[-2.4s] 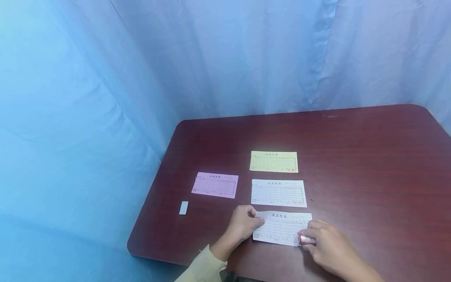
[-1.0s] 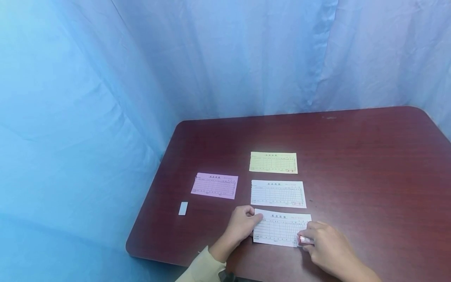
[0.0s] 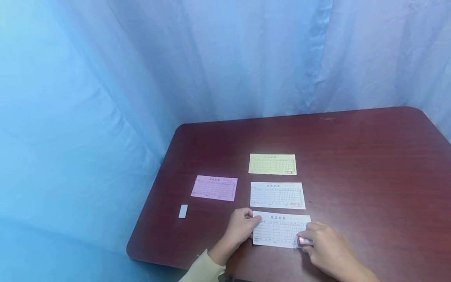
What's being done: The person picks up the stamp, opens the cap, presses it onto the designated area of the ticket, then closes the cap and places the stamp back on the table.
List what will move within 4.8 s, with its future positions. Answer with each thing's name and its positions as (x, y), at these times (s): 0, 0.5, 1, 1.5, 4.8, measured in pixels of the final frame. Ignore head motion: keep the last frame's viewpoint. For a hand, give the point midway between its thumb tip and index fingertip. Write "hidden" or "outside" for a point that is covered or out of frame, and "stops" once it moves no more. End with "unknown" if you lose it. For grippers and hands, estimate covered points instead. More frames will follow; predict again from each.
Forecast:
white paper ticket: (280, 230) (280, 230) (280, 230) (281, 230) (217, 162)
left hand: (261, 219) (261, 219) (262, 220) (263, 226) (204, 178)

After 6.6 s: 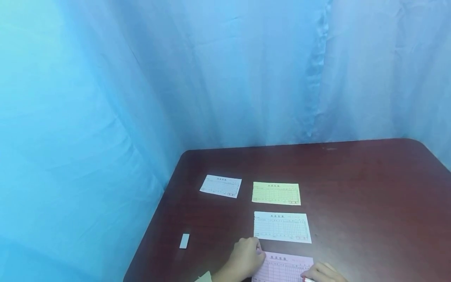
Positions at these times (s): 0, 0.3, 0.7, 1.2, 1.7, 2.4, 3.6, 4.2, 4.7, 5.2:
pink paper ticket: (283, 269) (282, 269) (282, 269) (282, 269) (282, 269) (282, 269) (282, 269) (279, 268) (254, 240) (227, 218)
left hand: (263, 253) (263, 253) (263, 253) (263, 253) (265, 254) (264, 255) (266, 256) (263, 253) (239, 227) (215, 206)
right hand: outside outside outside outside outside outside outside (297, 279) (305, 274) (306, 272)

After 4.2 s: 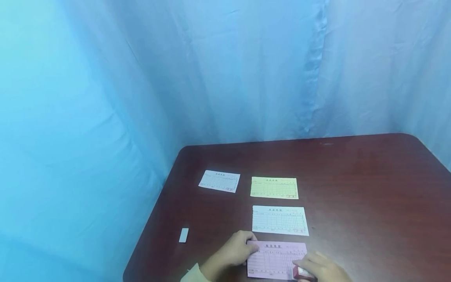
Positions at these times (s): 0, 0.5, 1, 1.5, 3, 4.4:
red and grey stamp: (301, 273) (304, 268) (307, 267) (310, 266) (308, 267) (320, 255)
pink paper ticket: (277, 260) (253, 234) (226, 213) (219, 209) (217, 212) (217, 212)
small pale grey stamp cap: (184, 235) (184, 235) (184, 235) (184, 235) hidden (244, 226)
left hand: (261, 246) (238, 221) (214, 201) (208, 199) (191, 224) (249, 220)
right hand: (295, 270) (302, 265) (304, 263) (307, 263) (306, 265) (319, 249)

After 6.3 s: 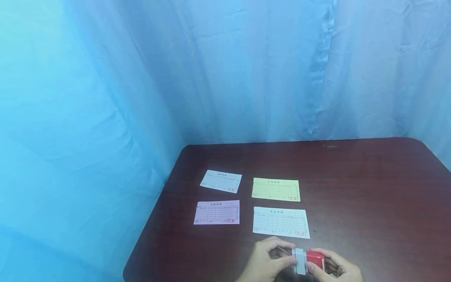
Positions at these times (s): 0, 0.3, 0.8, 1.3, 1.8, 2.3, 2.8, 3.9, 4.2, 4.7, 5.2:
red and grey stamp: (311, 262) (311, 262) (310, 262) (309, 262) (311, 260) (312, 260) (310, 257) (348, 236) stops
small pale grey stamp cap: (294, 259) (295, 261) (295, 262) (294, 261) (296, 259) (297, 260) (295, 257) (340, 239) stops
left hand: (299, 251) (299, 252) (299, 252) (299, 252) (302, 251) (302, 251) (299, 248) (293, 249) (293, 250) (292, 250) (289, 249)
right hand: (309, 252) (309, 253) (309, 252) (308, 254) (311, 253) (311, 252) (313, 252) (349, 227) stops

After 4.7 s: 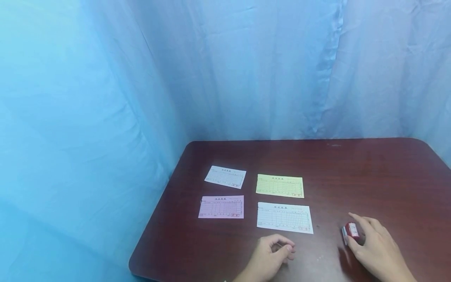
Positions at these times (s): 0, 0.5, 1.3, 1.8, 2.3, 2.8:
left hand: (295, 244) (293, 243) (290, 236) (283, 227) stops

